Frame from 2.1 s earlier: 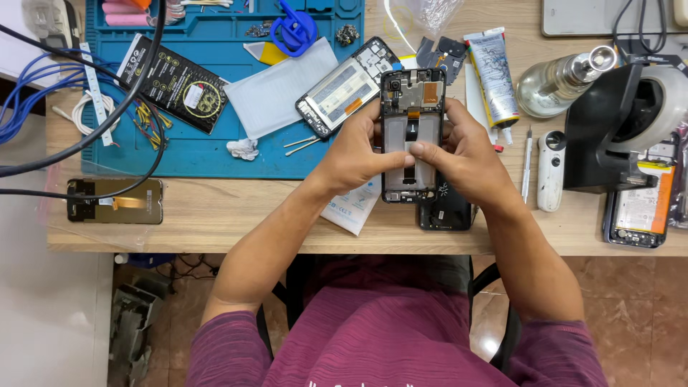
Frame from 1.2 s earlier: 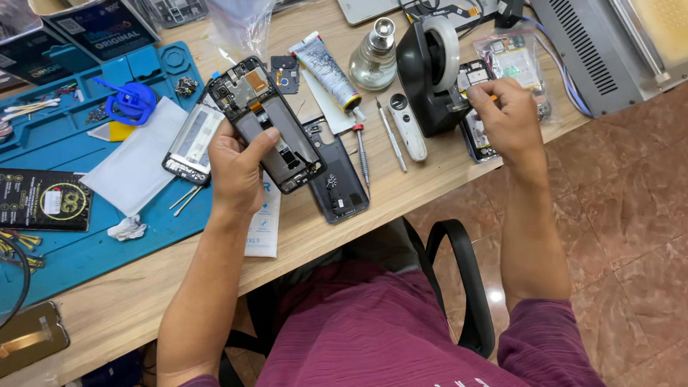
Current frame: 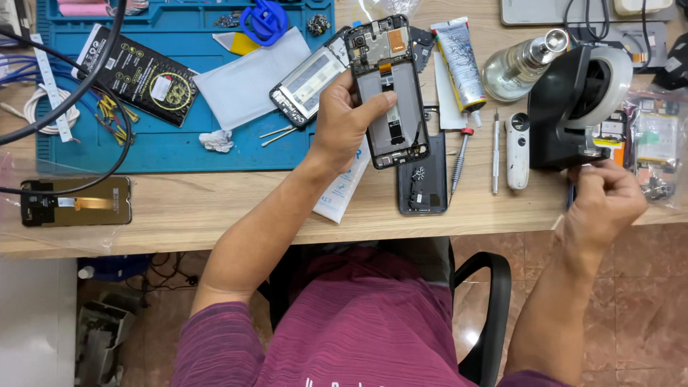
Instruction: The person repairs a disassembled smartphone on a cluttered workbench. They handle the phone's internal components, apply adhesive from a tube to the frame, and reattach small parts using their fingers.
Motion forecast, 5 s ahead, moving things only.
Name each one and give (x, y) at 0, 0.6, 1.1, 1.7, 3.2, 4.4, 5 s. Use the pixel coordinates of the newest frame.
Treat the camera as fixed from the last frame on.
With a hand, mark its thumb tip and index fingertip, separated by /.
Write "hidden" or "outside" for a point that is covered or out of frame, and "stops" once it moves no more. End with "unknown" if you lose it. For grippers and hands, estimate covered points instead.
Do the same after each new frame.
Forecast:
opened smartphone chassis with flex cable: (388, 92) (403, 119) (406, 122) (405, 124) (405, 117) (401, 123) (410, 121)
left hand: (395, 96)/(387, 77) (415, 117)/(405, 103) (414, 123)/(408, 108) (412, 121)/(408, 110) (413, 114)/(404, 99) (406, 107)/(403, 82) (420, 102)/(410, 87)
right hand: (587, 168)/(586, 175) (438, 142)/(431, 140) (420, 157)/(418, 134) (414, 158)/(412, 137) (415, 149)/(424, 98) (642, 128)/(636, 124) (616, 137)/(615, 142)

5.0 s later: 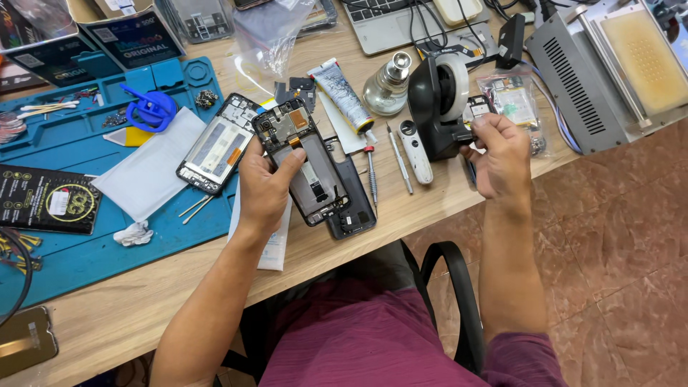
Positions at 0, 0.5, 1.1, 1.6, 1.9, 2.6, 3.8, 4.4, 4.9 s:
opened smartphone chassis with flex cable: (301, 161) (294, 156) (281, 163) (279, 162) (281, 163) (281, 162) (289, 161) stops
left hand: (303, 143)/(291, 134) (291, 145)/(279, 123) (275, 144)/(270, 132) (275, 144)/(271, 135) (274, 145)/(272, 134) (273, 146)/(271, 132) (276, 145)/(273, 133) (294, 155)/(282, 138) (289, 152)/(282, 137)
right hand: (473, 121)/(475, 125) (465, 148)/(469, 153) (308, 162)/(274, 130) (289, 158)/(281, 138) (290, 158)/(282, 135) (288, 157)/(282, 134) (303, 152)/(301, 138) (301, 153)/(300, 134) (299, 153)/(294, 127)

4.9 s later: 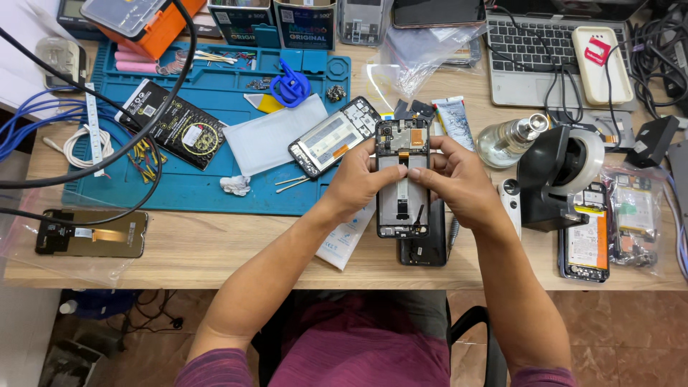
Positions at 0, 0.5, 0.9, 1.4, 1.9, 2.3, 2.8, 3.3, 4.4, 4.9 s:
opened smartphone chassis with flex cable: (402, 178) (398, 178) (397, 178) (397, 180) (396, 181) (396, 180) (392, 171) (387, 151) (386, 205) (340, 142)
left hand: (406, 167)/(403, 152) (403, 156)/(400, 146) (405, 159)/(403, 146) (409, 161)/(406, 146) (407, 162)/(404, 156) (408, 160)/(405, 154) (400, 147)/(397, 144) (391, 140)/(384, 132) (379, 195)/(410, 182) (310, 115)/(351, 114)
right hand: (412, 171)/(414, 146) (405, 171)/(409, 144) (405, 173)/(408, 145) (405, 175)/(408, 146) (406, 175)/(409, 145) (404, 173)/(407, 145) (427, 159)/(415, 147) (450, 183)/(429, 159) (470, 135)/(464, 117) (434, 173)/(430, 169)

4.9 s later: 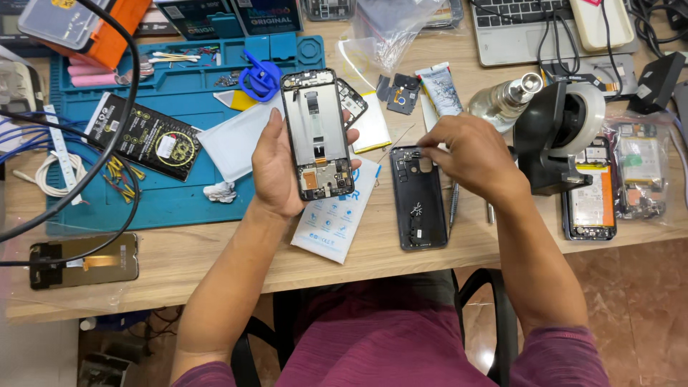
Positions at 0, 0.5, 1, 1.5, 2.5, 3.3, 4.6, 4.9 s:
opened smartphone chassis with flex cable: (317, 134) (338, 152) (365, 177) (374, 186) stops
small phone circuit board: hidden hidden (410, 114) (385, 128) (386, 132) stops
left hand: (279, 111)/(326, 101) (303, 128)/(348, 121) (337, 147)/(377, 144) (353, 158)/(388, 156) (356, 163)/(393, 160) stops
right hand: (426, 150)/(421, 147) (422, 154)/(424, 150) (413, 121)/(419, 118) (393, 127)/(392, 124) (396, 133)/(395, 126) (395, 130)/(394, 126) (392, 130)/(390, 130) (392, 131)/(390, 134)

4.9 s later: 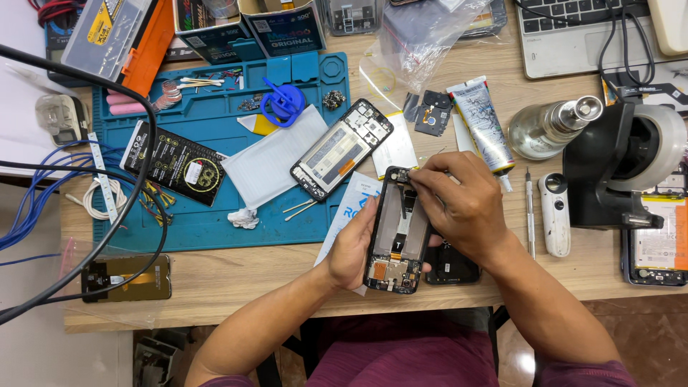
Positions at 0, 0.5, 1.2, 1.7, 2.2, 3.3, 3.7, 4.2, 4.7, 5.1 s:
opened smartphone chassis with flex cable: (400, 229) (400, 231) (385, 245) (386, 245) (386, 249) (388, 250) (390, 249) (372, 238) (370, 241) (378, 259)
small phone circuit board: (405, 175) (404, 177) (391, 193) (394, 193) (401, 185) (399, 182) (398, 183) (431, 156) (398, 165) (399, 164)
left hand: (376, 207)/(416, 198) (380, 208)/(418, 202) (371, 189)/(393, 187) (368, 190)/(391, 182) (368, 191)/(388, 178) (370, 190)/(390, 171) (377, 199)/(393, 176) (345, 188)/(360, 163) (349, 187)/(353, 184) (376, 208)/(381, 202)
right hand: (417, 173)/(414, 177) (413, 174)/(413, 180) (400, 191)/(395, 196) (400, 193)/(399, 190) (408, 190)/(409, 187) (404, 185)/(406, 183) (404, 186)/(404, 184) (438, 160)/(438, 156) (405, 168)/(402, 165) (402, 201)/(389, 179)

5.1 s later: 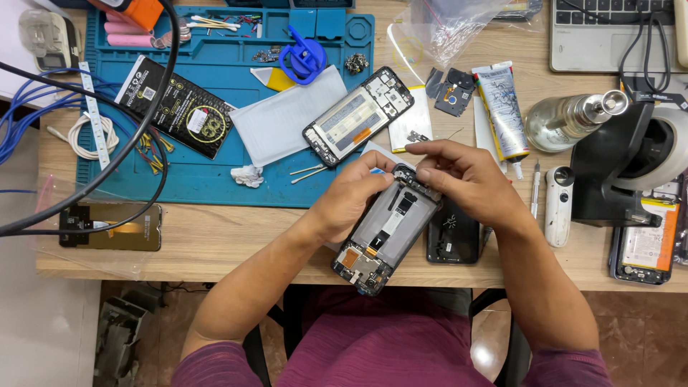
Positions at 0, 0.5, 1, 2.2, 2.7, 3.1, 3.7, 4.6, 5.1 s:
opened smartphone chassis with flex cable: (388, 229) (387, 235) (390, 233) (374, 213) (374, 141) (378, 117) (368, 132) (336, 117) (370, 129)
left hand: (392, 177)/(397, 173) (397, 188)/(402, 183) (394, 187)/(403, 182) (388, 155)/(393, 154) (341, 163)/(367, 138) (378, 124)/(371, 92) (373, 138)/(366, 106) (337, 123)/(328, 89) (366, 135)/(352, 94)
right hand: (421, 172)/(410, 149) (406, 182)/(398, 181) (430, 167)/(428, 165) (432, 190)/(431, 181) (432, 163)/(437, 153) (450, 166)/(453, 155) (415, 181)/(415, 168) (403, 186)/(399, 183) (490, 140)/(514, 111)

